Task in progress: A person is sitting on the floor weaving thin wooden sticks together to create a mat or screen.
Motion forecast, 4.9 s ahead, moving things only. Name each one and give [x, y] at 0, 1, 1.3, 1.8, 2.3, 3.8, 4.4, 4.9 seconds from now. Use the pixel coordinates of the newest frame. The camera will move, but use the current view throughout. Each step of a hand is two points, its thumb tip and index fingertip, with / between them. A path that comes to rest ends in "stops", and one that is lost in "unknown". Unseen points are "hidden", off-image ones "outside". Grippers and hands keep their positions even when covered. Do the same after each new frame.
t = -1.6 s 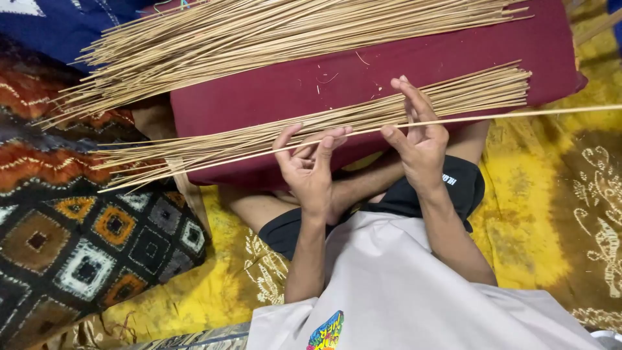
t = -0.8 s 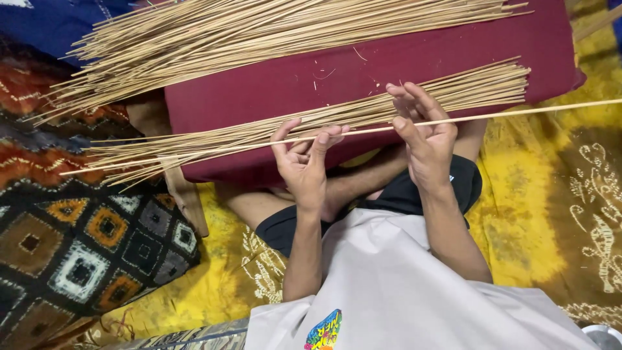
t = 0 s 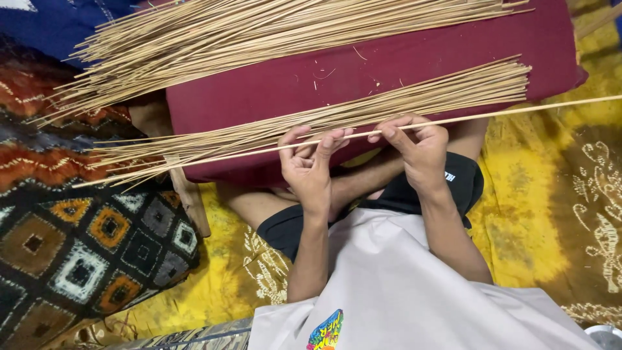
thin wooden stick: [364, 134] [331, 135] [319, 137] [309, 142] [304, 142] [308, 146] [311, 144] [300, 143]
left hand: [328, 135]/[306, 128] [321, 131]/[297, 127] [319, 133]/[293, 126] [318, 135]/[292, 130] [322, 134]/[294, 129] [337, 138]/[350, 138] [332, 135]/[347, 136] [318, 136]/[337, 134]
right hand: [381, 130]/[378, 135] [384, 127]/[377, 124] [401, 119]/[394, 108] [409, 115]/[401, 104] [400, 118]/[399, 88] [413, 126]/[400, 130] [412, 122]/[398, 129] [416, 125]/[401, 129]

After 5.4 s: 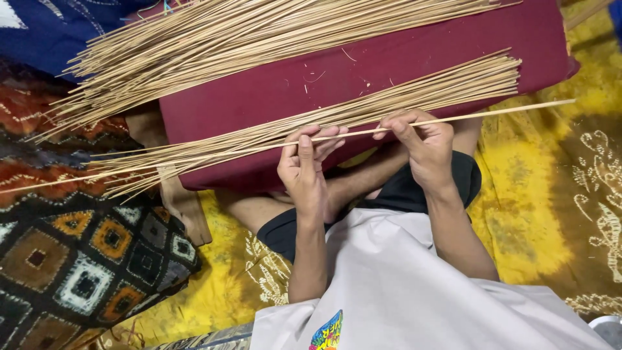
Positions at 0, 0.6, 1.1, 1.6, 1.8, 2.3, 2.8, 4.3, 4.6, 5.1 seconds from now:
thin wooden stick: [287, 144] [265, 150] [250, 154] [235, 154] [233, 154] [218, 159] [205, 164] hidden hidden hidden
left hand: [302, 136]/[315, 127] [309, 137]/[294, 124] [310, 137]/[289, 119] [310, 133]/[287, 118] [317, 132]/[291, 117] [320, 133]/[297, 120] [332, 131]/[327, 128] [242, 137]/[257, 153] [248, 136]/[262, 159] [286, 69]/[279, 62]
right hand: [393, 123]/[385, 131] [398, 113]/[394, 121] [401, 114]/[391, 123] [397, 111]/[395, 116] [405, 109]/[406, 114] [397, 111]/[394, 120] [409, 115]/[400, 126] [510, 51]/[515, 52] [501, 48]/[518, 46] [361, 32]/[361, 17]

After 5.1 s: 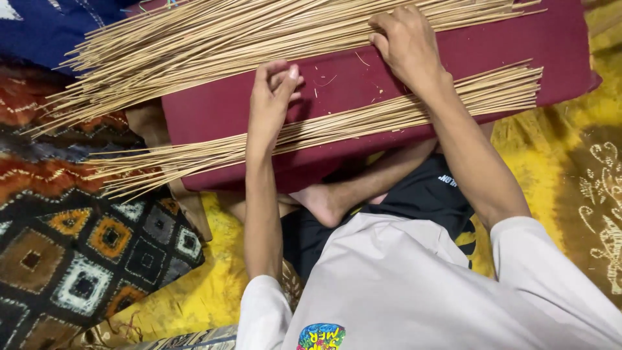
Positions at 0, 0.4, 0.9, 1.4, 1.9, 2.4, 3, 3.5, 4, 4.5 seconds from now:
thin wooden stick: hidden [336, 50] [365, 103] [437, 111] [448, 126] [446, 131] [458, 118] [453, 127] [457, 143] [458, 136]
left hand: [294, 73]/[287, 64] [277, 62]/[286, 60] [280, 106]/[302, 109] [258, 141]/[280, 135] [285, 142]/[306, 142] [309, 147]/[318, 147] [307, 161]/[315, 150] [301, 148]/[311, 152] [291, 138]/[309, 157] [304, 151]/[311, 128]
right hand: [372, 35]/[373, 20] [388, 26]/[388, 22] [400, 116]/[390, 77] [450, 97]/[431, 111] [397, 130]/[385, 135] [394, 136]/[380, 142] [395, 128]/[381, 140] [389, 133]/[376, 144] [387, 142]/[374, 149] [392, 135]/[377, 144]

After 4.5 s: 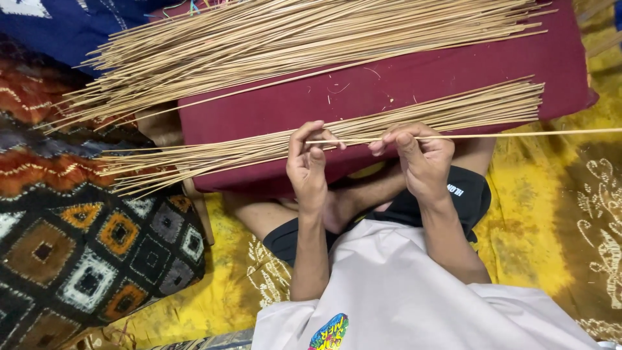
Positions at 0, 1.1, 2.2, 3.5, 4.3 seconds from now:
thin wooden stick: [465, 136] [480, 136] [471, 140] [475, 149] [463, 149]
left hand: [317, 147]/[323, 127] [344, 147]/[354, 146] [318, 154]/[340, 179] [328, 147]/[341, 167] [336, 157]/[348, 158]
right hand: [401, 135]/[386, 144] [426, 127]/[408, 136] [415, 133]/[398, 146] [387, 154]/[374, 163] [400, 151]/[382, 161]

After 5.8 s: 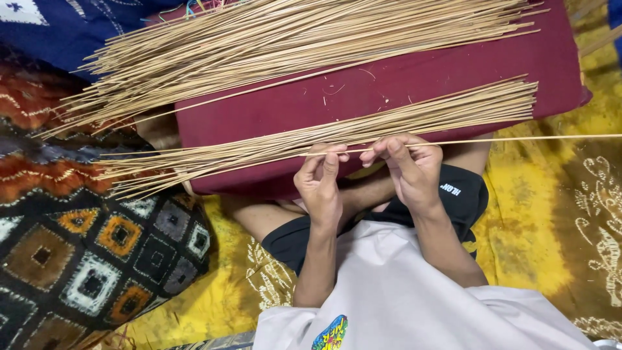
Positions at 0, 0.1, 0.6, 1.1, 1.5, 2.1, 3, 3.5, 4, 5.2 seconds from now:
thin wooden stick: [459, 141] [460, 138] [452, 137] [455, 134] [450, 144] [434, 146] [429, 139] [412, 143] [400, 149] [393, 152]
left hand: [336, 151]/[347, 154] [343, 153]/[346, 149] [333, 153]/[338, 152] [356, 153]/[366, 151] [331, 155]/[350, 155] [312, 152]/[330, 156] [338, 162]/[345, 145] [323, 152]/[326, 147] [319, 154]/[323, 154] [319, 149]/[306, 155]
right hand: [393, 141]/[380, 150] [393, 141]/[380, 149] [395, 142]/[380, 151] [398, 142]/[383, 152] [377, 149]/[369, 155] [383, 158]/[377, 142] [391, 143]/[381, 146] [387, 143]/[381, 146] [385, 152]/[377, 152] [369, 160]/[365, 153]

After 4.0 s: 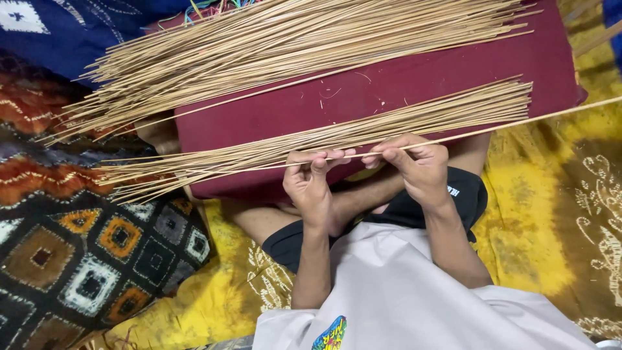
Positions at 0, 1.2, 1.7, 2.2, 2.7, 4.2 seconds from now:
thin wooden stick: [398, 149] [392, 152] [382, 149] [375, 149] stops
left hand: [318, 155]/[322, 155] [319, 150]/[306, 156] [330, 150]/[311, 148] [324, 150]/[306, 150] [327, 150]/[310, 146] [327, 151]/[323, 148]
right hand: [384, 152]/[376, 153] [367, 161]/[364, 154] [382, 152]/[382, 150] [390, 146]/[377, 147] [387, 148]/[383, 146] [406, 149]/[400, 147]

